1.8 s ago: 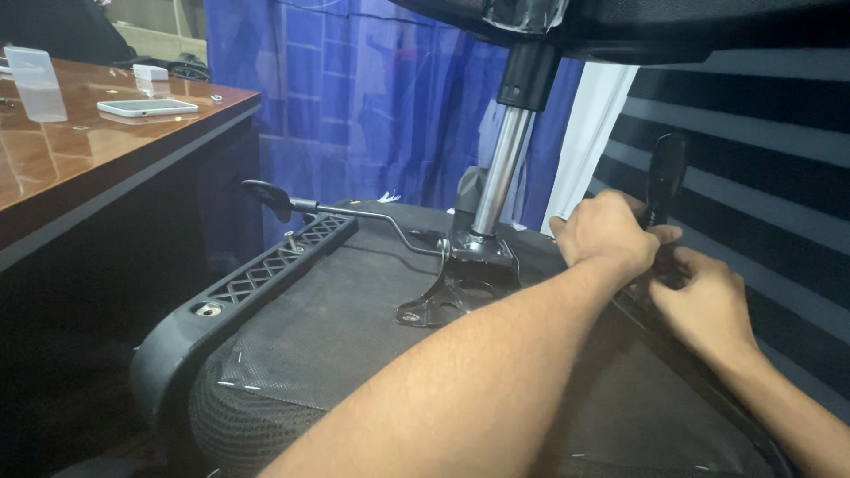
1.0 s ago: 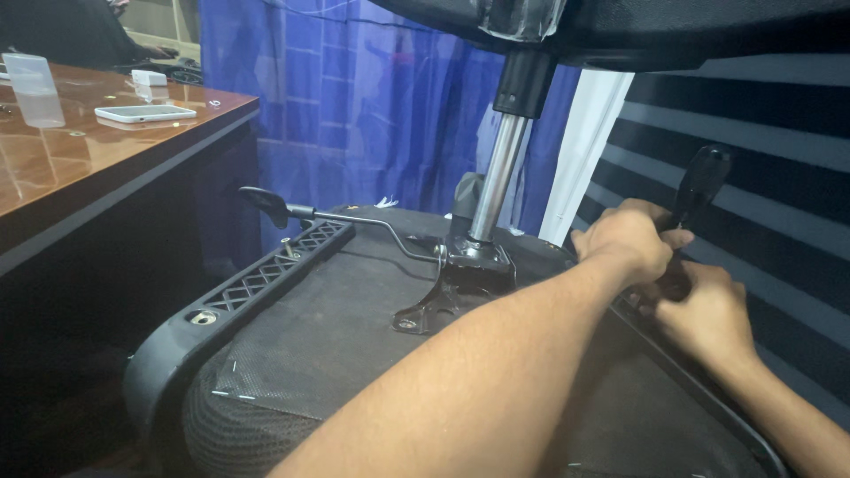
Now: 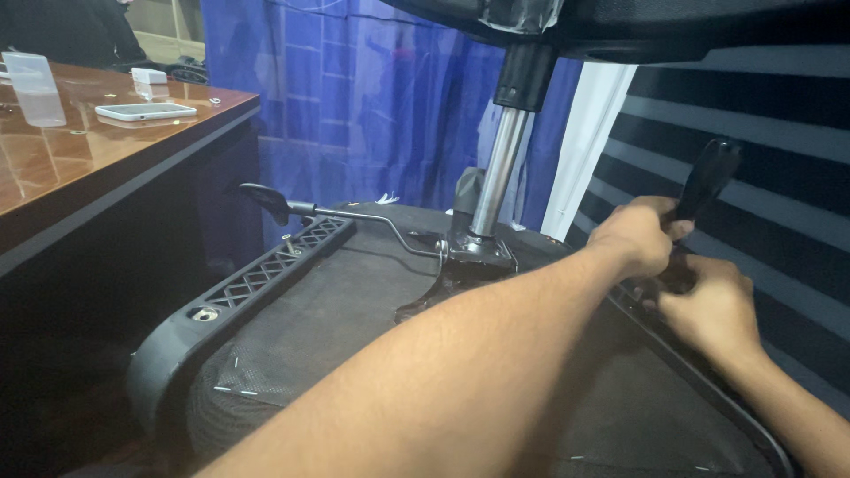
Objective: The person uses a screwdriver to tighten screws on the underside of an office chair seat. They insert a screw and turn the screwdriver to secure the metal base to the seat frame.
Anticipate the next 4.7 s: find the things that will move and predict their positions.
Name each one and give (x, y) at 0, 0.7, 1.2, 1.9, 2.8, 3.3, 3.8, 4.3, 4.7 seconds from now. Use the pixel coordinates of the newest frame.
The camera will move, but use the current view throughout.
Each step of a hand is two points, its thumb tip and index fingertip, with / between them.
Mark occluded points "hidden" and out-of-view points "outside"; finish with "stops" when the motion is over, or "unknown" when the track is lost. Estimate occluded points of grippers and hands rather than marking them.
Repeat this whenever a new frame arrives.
black-handled screwdriver: (687, 210) (692, 213) (677, 210) (686, 215) (679, 207) (680, 210) (669, 208) (689, 210) (696, 214)
left hand: (690, 222)/(678, 203) (706, 244)/(666, 220) (680, 232)/(656, 218) (692, 242)/(664, 228) (660, 240)/(661, 199) (688, 232)/(670, 216) (695, 230)/(647, 206) (667, 234)/(678, 197) (710, 236)/(673, 218)
right hand: (656, 295)/(660, 278) (658, 299)/(656, 280) (658, 294)/(654, 290) (650, 294)/(651, 298) (652, 289)/(646, 287) (703, 261)/(690, 254) (661, 276)/(666, 256) (671, 293)/(669, 274) (668, 293)/(666, 279)

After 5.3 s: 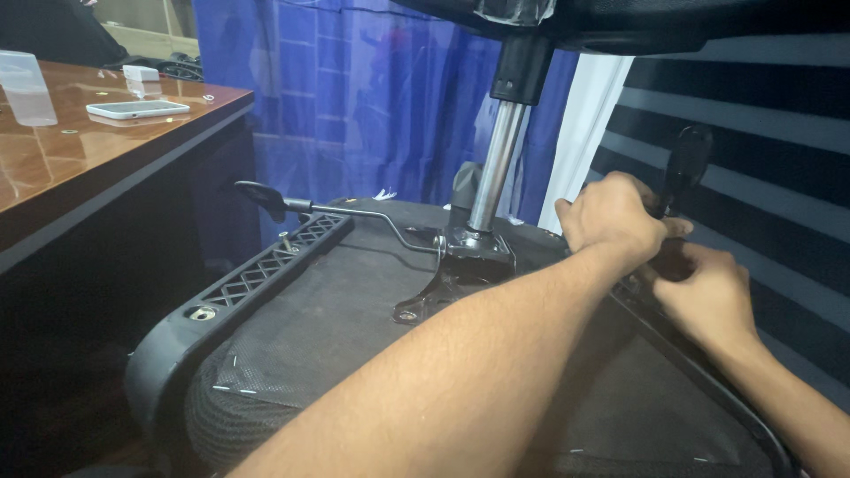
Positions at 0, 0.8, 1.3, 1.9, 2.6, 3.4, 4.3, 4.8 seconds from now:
black-handled screwdriver: (673, 202) (688, 203) (692, 207) (677, 200) (688, 204) (686, 201) stops
left hand: (689, 234)/(655, 226) (668, 229)/(687, 200) (705, 230)/(674, 214) (696, 237)/(655, 212) (671, 229)/(678, 208) (685, 207)/(672, 193) (695, 223)/(661, 207) (682, 217)/(672, 190)
right hand: (658, 282)/(661, 262) (658, 290)/(661, 282) (654, 290)/(652, 283) (655, 286)/(666, 271) (665, 289)/(661, 275) (659, 291)/(649, 279) (666, 281)/(662, 262) (667, 286)/(664, 267)

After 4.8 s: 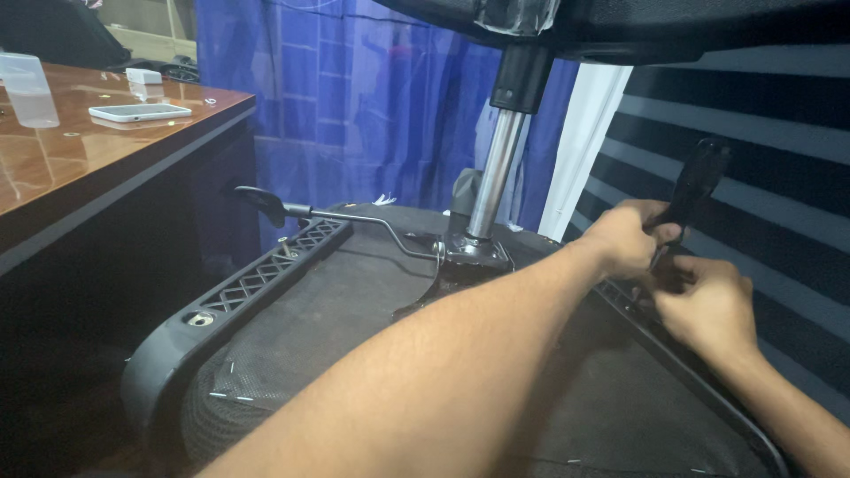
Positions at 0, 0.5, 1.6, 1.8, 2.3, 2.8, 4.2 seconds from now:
left hand: (681, 226)/(671, 199) (695, 238)/(664, 218) (673, 224)/(672, 208) (683, 230)/(680, 215) (703, 247)/(666, 232) (684, 225)/(683, 218) (689, 223)/(681, 214)
right hand: (666, 295)/(663, 276) (661, 297)/(656, 284) (658, 287)/(658, 270) (659, 291)/(664, 281) (663, 304)/(663, 288) (662, 300)/(643, 283) (675, 288)/(670, 268)

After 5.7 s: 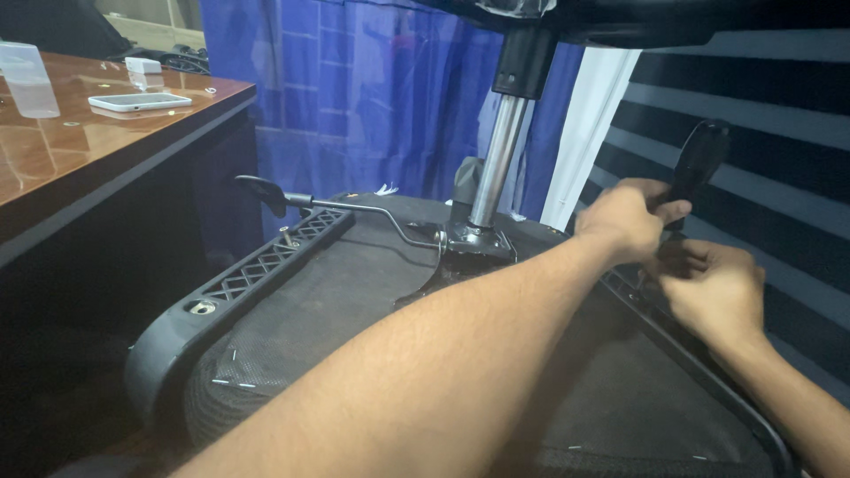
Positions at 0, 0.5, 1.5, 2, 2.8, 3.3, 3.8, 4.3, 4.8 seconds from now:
left hand: (684, 211)/(667, 205) (696, 216)/(683, 210) (698, 230)/(656, 203) (697, 210)/(697, 210) (709, 231)/(669, 210) (686, 214)/(675, 208) (697, 220)/(677, 213) (703, 237)/(662, 213) (677, 211)/(679, 188)

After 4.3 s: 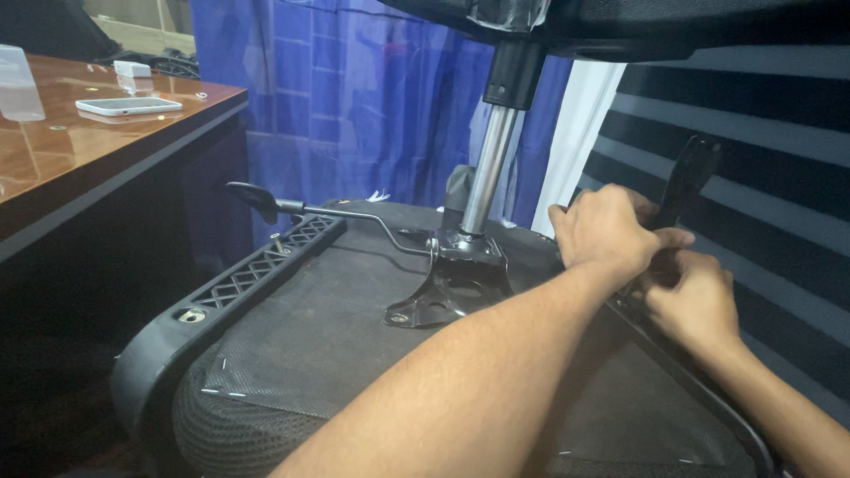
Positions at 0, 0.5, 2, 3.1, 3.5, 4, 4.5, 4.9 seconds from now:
left hand: (691, 246)/(652, 222) (666, 221)/(668, 198) (653, 229)/(659, 200) (685, 237)/(666, 227) (690, 240)/(653, 217) (672, 225)/(671, 215) (690, 230)/(659, 218) (686, 221)/(672, 210)

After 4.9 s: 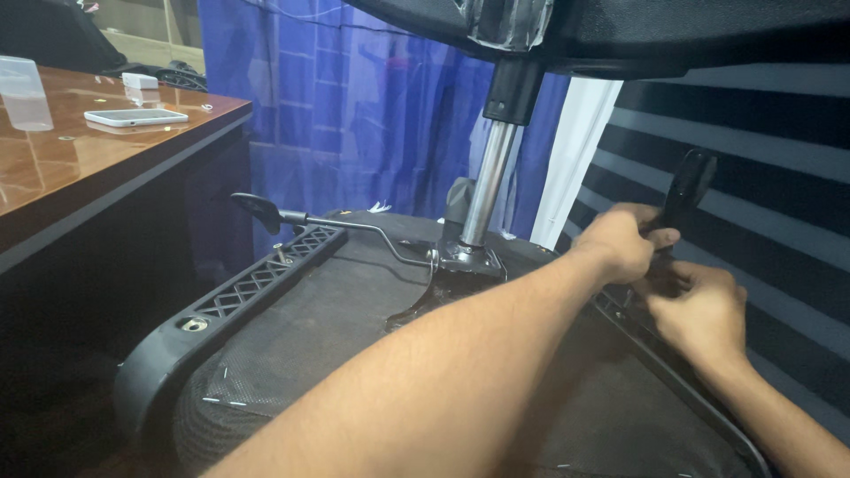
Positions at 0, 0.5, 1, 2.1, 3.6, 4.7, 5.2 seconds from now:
black-handled screwdriver: (669, 220) (677, 221) (666, 216) (643, 217) (678, 220) stops
left hand: (682, 232)/(668, 222) (687, 249)/(657, 231) (673, 229)/(673, 218) (663, 238)/(623, 217) (687, 228)/(672, 208) (690, 226)/(683, 220) (699, 248)/(662, 224)
right hand: (657, 299)/(654, 279) (661, 300)/(654, 285) (652, 299)/(642, 278) (641, 296)/(634, 278) (659, 299)/(658, 281) (657, 305)/(652, 285) (655, 304)/(644, 284)

